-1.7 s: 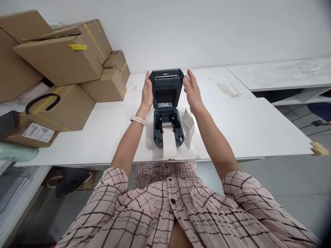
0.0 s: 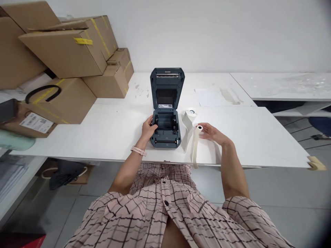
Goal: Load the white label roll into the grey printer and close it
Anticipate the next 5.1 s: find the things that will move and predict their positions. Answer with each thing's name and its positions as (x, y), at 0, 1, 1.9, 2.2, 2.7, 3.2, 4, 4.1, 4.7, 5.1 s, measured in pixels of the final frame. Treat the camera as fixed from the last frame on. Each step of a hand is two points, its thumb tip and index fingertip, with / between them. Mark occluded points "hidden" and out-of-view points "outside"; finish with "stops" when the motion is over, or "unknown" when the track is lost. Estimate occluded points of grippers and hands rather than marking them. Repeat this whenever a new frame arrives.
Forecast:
grey label printer: (167, 110) (168, 108) (167, 109) (167, 109) (167, 110) (166, 109) (166, 126) stops
wide white label roll: (190, 116) (166, 122) stops
right hand: (201, 136)/(199, 127) (166, 129)/(163, 118) (166, 150)/(159, 141) (166, 150)/(160, 142) (164, 155)/(159, 143) (192, 63)/(178, 66) (174, 132)/(183, 122) (174, 132)/(183, 123) (175, 133)/(182, 123) (174, 134)/(180, 121)

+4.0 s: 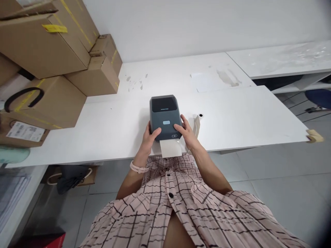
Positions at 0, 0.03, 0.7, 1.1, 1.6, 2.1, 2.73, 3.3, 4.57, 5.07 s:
grey label printer: (165, 118) (166, 117) (166, 117) (166, 118) (165, 117) (166, 118) (164, 102) stops
wide white label roll: (165, 115) (165, 115) (165, 115) (165, 115) (165, 115) (165, 115) (165, 115) (163, 114) (185, 105) (185, 105)
left hand: (161, 126)/(155, 116) (162, 127)/(155, 116) (165, 147)/(162, 147) (169, 148)/(167, 153) (150, 135)/(149, 132) unknown
right hand: (174, 123)/(183, 112) (174, 123)/(182, 112) (176, 124)/(181, 113) (175, 126)/(180, 111) (167, 127)/(163, 116) (185, 128)/(182, 119) (185, 69)/(182, 60) (164, 120)/(154, 103) (194, 107)/(194, 93) (191, 120)/(183, 110)

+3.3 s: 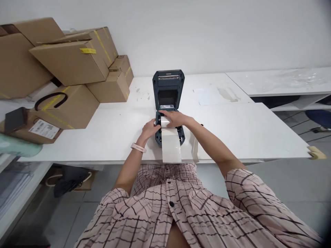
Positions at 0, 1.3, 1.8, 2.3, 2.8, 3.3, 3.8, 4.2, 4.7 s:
wide white label roll: (167, 121) (187, 114) stops
small narrow white paper roll: (201, 126) (201, 126) (196, 121) (168, 125) stops
right hand: (168, 127)/(159, 111) (196, 117)/(196, 105) (192, 126)/(185, 117) (168, 126)/(159, 117) (165, 148)/(162, 138) (179, 152)/(165, 144) (171, 149)/(161, 147) (169, 151)/(161, 147) (185, 110)/(178, 100)

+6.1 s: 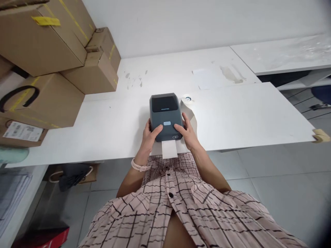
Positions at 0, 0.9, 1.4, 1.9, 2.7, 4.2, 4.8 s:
grey label printer: (166, 117) (166, 118) (166, 115) (165, 106) (164, 97) stops
wide white label roll: (187, 102) (187, 102) (187, 102) (187, 102) (187, 102) (187, 102) (194, 92)
small narrow white paper roll: (165, 119) (165, 119) (165, 119) (165, 119) (164, 116) (199, 112) hidden
left hand: (162, 123)/(156, 115) (169, 150)/(164, 155) (148, 124)/(149, 115) (134, 63)/(138, 45) (157, 114)/(153, 104) (154, 117)/(150, 106) (153, 117)/(150, 106)
right hand: (174, 123)/(183, 110) (170, 130)/(167, 116) (178, 126)/(176, 109) (188, 58)/(179, 43) (166, 116)/(163, 118) (196, 116)/(194, 106) (190, 98)/(189, 87)

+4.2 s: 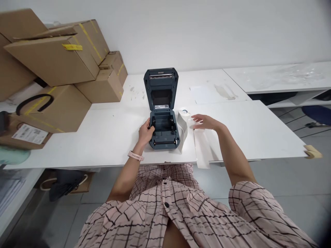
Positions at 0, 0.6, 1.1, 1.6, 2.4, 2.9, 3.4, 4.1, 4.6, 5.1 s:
grey label printer: (163, 110) (164, 110) (164, 109) (164, 111) (163, 111) (164, 110) (164, 110) (163, 110) (163, 127) (164, 127)
wide white label roll: (184, 116) (188, 106) (162, 123) (163, 123) (163, 123) (162, 124) stops
small narrow white paper roll: (195, 124) hidden hidden (196, 130) (185, 124) stops
left hand: (153, 127)/(150, 117) (153, 127)/(150, 117) (154, 126)/(151, 117) (153, 125)/(151, 117) (152, 125)/(149, 118) (153, 126)/(151, 116) (153, 126)/(152, 116) (156, 145)/(152, 134) (139, 132)/(139, 124) (155, 134)/(153, 128)
right hand: (193, 128)/(191, 119) (186, 111)/(185, 102) (166, 131)/(159, 121) (176, 116)/(172, 114) (184, 129)/(183, 123) (172, 129)/(165, 127) (160, 149)/(155, 139) (193, 80)/(182, 76) (174, 119)/(167, 112) (171, 133)/(181, 121)

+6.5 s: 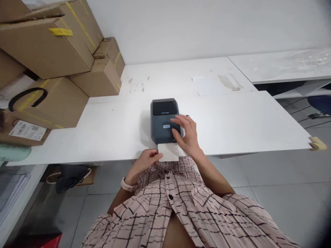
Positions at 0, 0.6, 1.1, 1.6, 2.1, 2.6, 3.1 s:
grey label printer: (165, 121) (165, 123) (166, 122) (166, 122) (166, 119) (164, 103) (165, 104)
left hand: (164, 154)/(161, 161) (151, 134)/(150, 125) (148, 136)/(150, 124) (150, 136)/(151, 125) (144, 121)/(147, 108) (157, 94)/(146, 78) (155, 115)/(145, 100)
right hand: (172, 131)/(174, 115) (180, 130)/(183, 114) (186, 129)/(185, 118) (187, 129)/(186, 118) (195, 110)/(187, 97) (173, 73)/(180, 59) (164, 106)/(166, 84)

